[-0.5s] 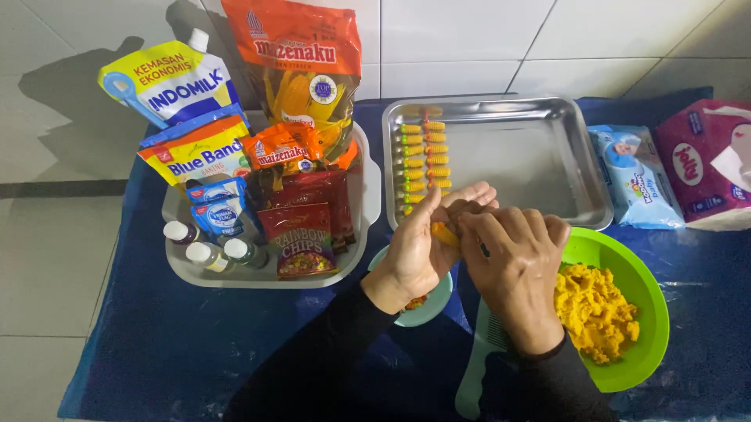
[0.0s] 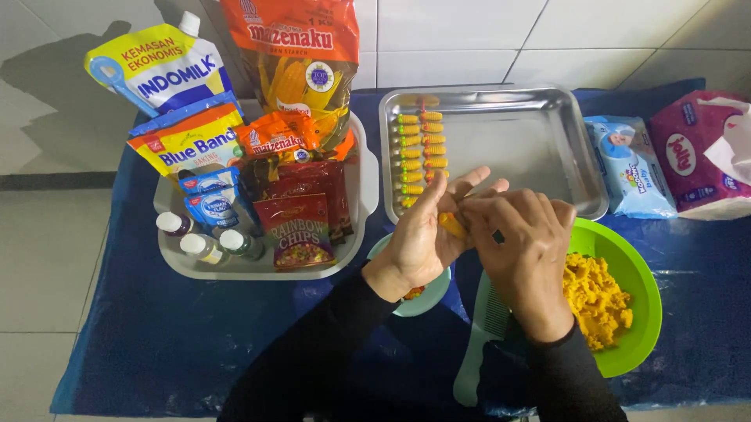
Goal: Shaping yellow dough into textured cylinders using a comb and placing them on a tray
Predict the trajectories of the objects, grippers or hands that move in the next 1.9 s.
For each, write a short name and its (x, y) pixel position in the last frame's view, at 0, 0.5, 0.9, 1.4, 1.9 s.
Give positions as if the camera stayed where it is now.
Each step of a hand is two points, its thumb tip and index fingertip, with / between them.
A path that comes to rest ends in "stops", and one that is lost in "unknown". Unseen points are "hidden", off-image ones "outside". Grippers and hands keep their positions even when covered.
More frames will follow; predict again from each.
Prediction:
small yellow dough cylinder: (452, 224) (447, 205) (446, 209) (445, 213) (474, 165)
left hand: (433, 175)/(485, 169) (428, 158)/(486, 142) (428, 161)/(495, 146) (426, 169)/(496, 151) (386, 151)/(442, 114)
right hand: (471, 208)/(470, 210) (460, 218)/(460, 215) (450, 218)/(457, 215) (441, 222)/(464, 205) (483, 169)/(488, 168)

